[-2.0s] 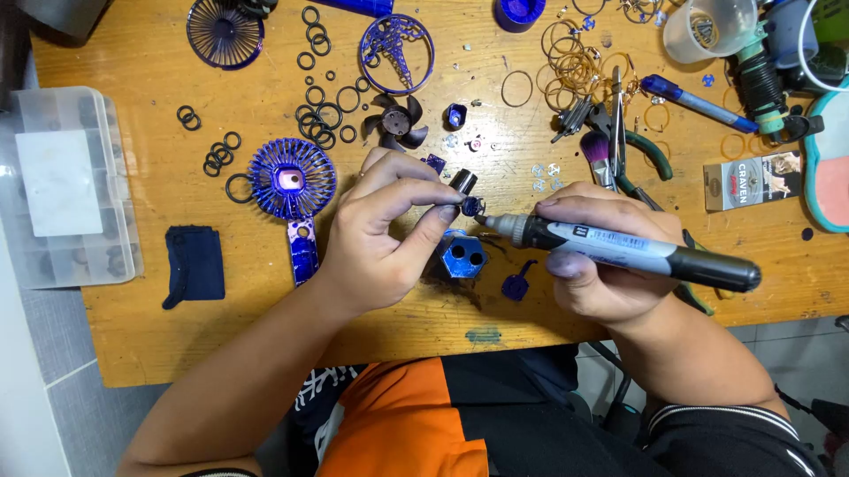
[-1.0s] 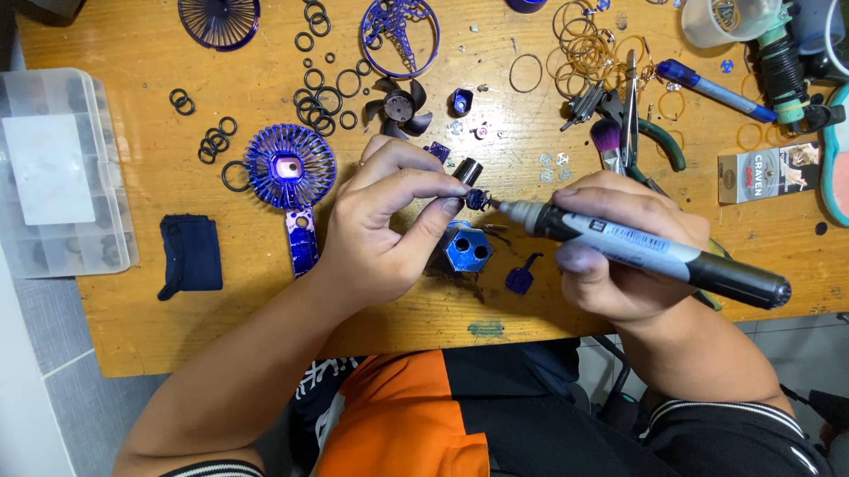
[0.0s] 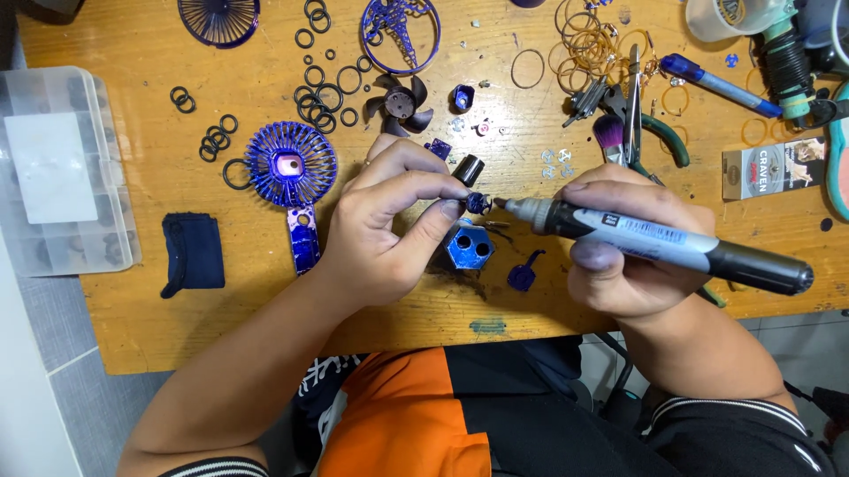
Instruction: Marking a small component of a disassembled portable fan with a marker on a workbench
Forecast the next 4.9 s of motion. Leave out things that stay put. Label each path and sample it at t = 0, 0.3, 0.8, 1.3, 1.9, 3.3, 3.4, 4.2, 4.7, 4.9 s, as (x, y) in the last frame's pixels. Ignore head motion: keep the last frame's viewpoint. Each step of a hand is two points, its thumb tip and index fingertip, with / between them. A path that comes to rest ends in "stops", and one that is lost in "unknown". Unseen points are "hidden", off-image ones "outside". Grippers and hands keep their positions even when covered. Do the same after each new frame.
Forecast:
black and silver marker: (653, 242) (650, 252) (644, 252) (646, 252) (650, 248) (619, 215) (618, 228) (599, 243) (615, 239) (604, 241)
small round blue fan component: (478, 203) (478, 205) (477, 209) (480, 208) (482, 212) (478, 215) (479, 217) (488, 230) stops
left hand: (455, 200)/(465, 192) (456, 205)/(465, 196) (456, 206)/(466, 198) (455, 204)/(465, 199) (458, 209)/(469, 204) (460, 198)/(473, 199) (461, 197)/(476, 201) (474, 211)/(488, 213) stops
right hand: (588, 246)/(579, 189) (582, 260)/(576, 202) (576, 253)/(577, 198) (574, 254)/(573, 201) (582, 245)/(581, 196) (532, 237)/(587, 232) (509, 244)/(585, 248) (506, 249)/(572, 258) (500, 249)/(590, 252) (492, 253)/(581, 251)

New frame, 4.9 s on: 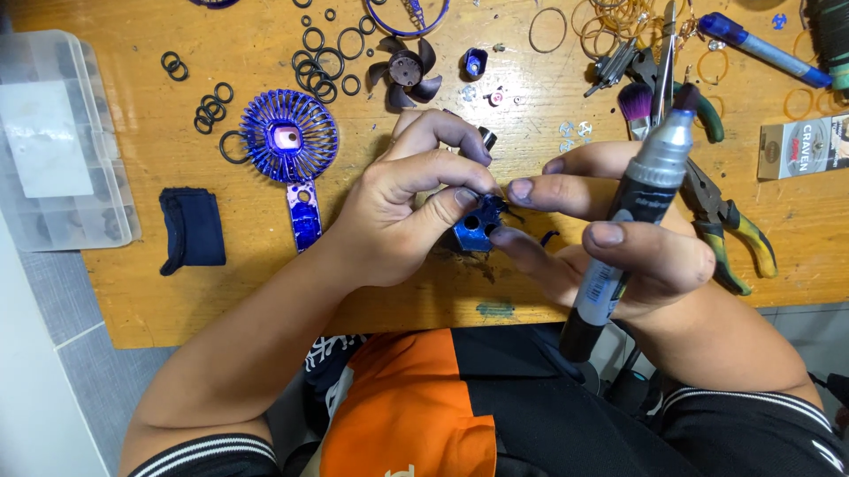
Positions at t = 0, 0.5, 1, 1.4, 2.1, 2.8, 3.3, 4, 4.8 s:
black and silver marker: (629, 225) (610, 233) (627, 219) (620, 208) (636, 188) (605, 154) (613, 155) (649, 147) (627, 201)
small round blue fan component: (491, 208) (490, 217) (500, 205) (503, 204) (493, 195) (523, 156) (528, 159) (542, 162) (500, 190)
left hand: (478, 188)/(494, 190) (482, 195)/(496, 199) (471, 184)/(488, 184) (474, 192)/(487, 193) (468, 187)/(480, 187) (474, 205)/(486, 202) (485, 207)/(494, 203) (485, 205)/(494, 201) (475, 186)/(486, 180)
right hand: (502, 236)/(602, 237) (513, 233)/(581, 238) (516, 225)/(590, 229) (519, 227)/(594, 216) (535, 225)/(620, 198) (516, 182)/(570, 145) (518, 190)/(578, 149) (543, 193)/(631, 147) (523, 231)/(592, 200)

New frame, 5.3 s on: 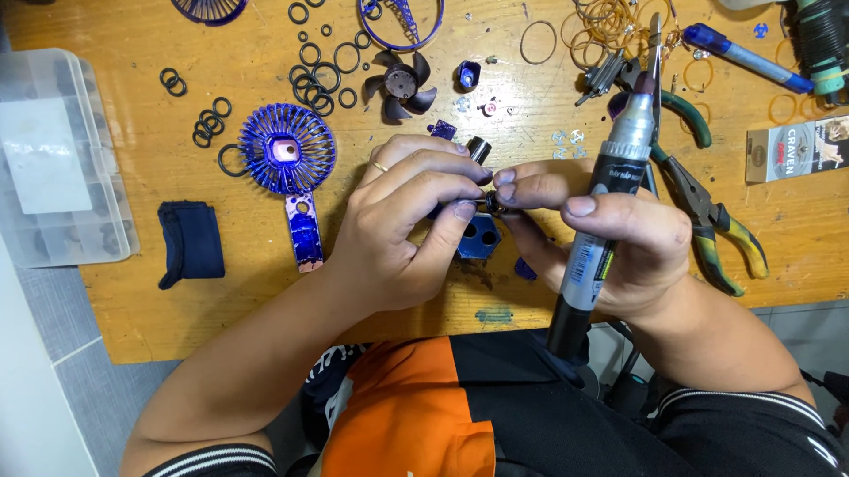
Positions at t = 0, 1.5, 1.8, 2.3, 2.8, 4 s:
black and silver marker: (606, 216) (608, 244) (600, 243) (600, 240) (597, 234) (649, 290)
small round blue fan component: (494, 203) (488, 218) (488, 220) (487, 219) (488, 217) (473, 199)
right hand: (518, 240)/(579, 209) (510, 239)/(574, 240) (511, 241)/(568, 237) (505, 240)/(570, 234) (500, 238)/(567, 233) (574, 279)/(594, 220)

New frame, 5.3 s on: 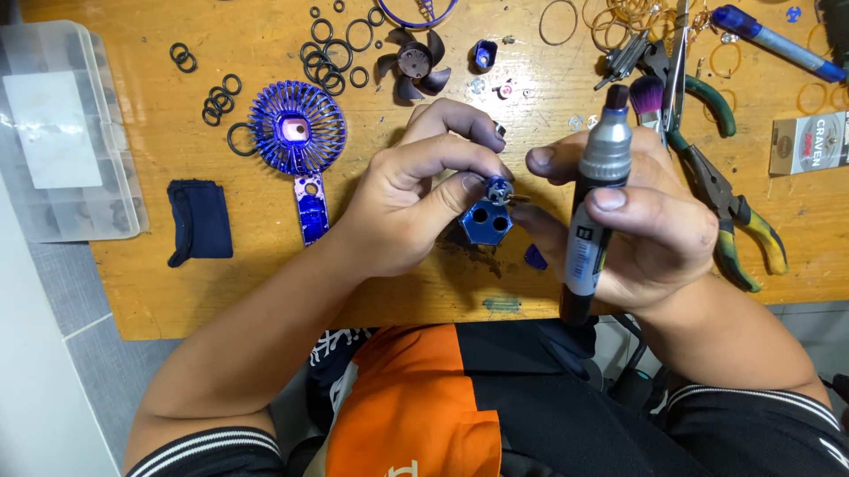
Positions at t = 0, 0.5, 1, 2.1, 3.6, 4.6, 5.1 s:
black and silver marker: (596, 209) (594, 235) (590, 243) (584, 247) (584, 235) (659, 253) (668, 241)
small round blue fan component: (499, 191) (510, 203) (507, 217) (504, 218) (502, 204) (495, 172) (494, 166)
left hand: (486, 174)/(501, 176) (495, 183)/(511, 182) (501, 181)/(511, 181) (494, 183)/(506, 193) (493, 174)/(502, 183) (475, 162)/(492, 164) (475, 157)/(489, 158)
right hand: (521, 215)/(606, 204) (526, 221)/(592, 221) (527, 231)/(589, 236) (518, 232)/(590, 250) (516, 227)/(586, 221) (561, 240)/(574, 180) (585, 230)/(586, 167)

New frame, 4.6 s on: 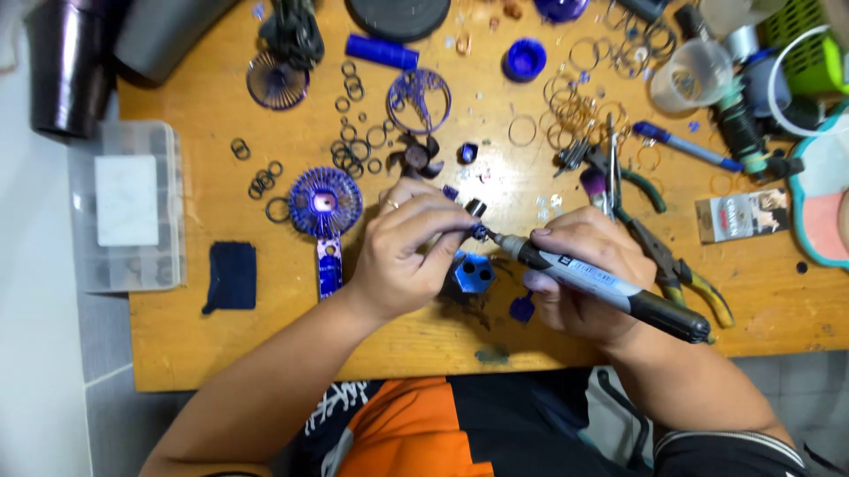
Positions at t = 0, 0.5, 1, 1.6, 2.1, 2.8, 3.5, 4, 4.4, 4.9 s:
black and silver marker: (597, 285) (600, 275) (601, 276) (598, 271) (593, 266) (592, 276) (594, 275) (590, 279) (598, 270) (598, 278)
right hand: (527, 276)/(534, 236) (543, 268)/(541, 225) (545, 273)/(534, 235) (536, 268)/(532, 231) (530, 268)/(528, 232) (527, 274)/(523, 239) (529, 270)/(529, 236) (525, 275)/(523, 238) (533, 267)/(535, 229) (533, 271)/(537, 234)

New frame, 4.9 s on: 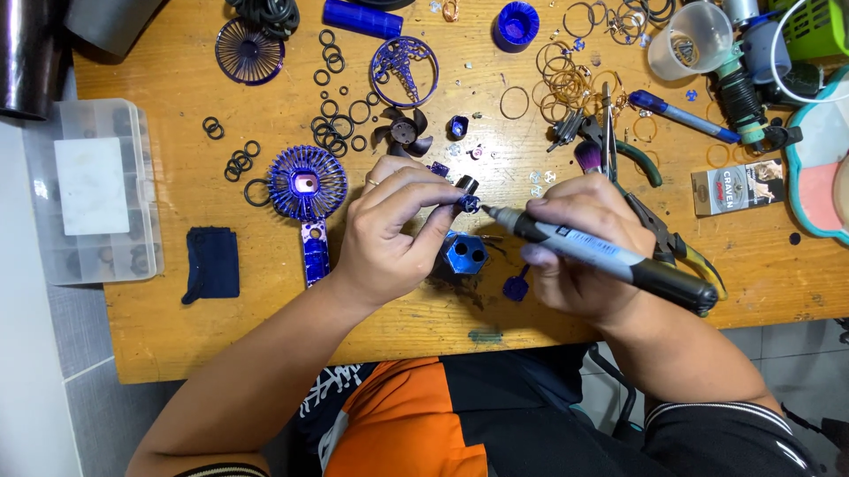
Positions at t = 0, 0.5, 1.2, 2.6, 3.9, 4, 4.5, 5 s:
black and silver marker: (597, 253) (600, 253) (600, 251) (606, 244) (619, 242) (613, 254) (536, 241) (580, 223)
right hand: (528, 248)/(532, 208) (528, 249)/(532, 207) (528, 251)/(531, 208) (531, 243)/(538, 205) (546, 237)/(550, 196) (556, 237)/(564, 198) (490, 243)/(524, 229) (528, 230)/(584, 213)

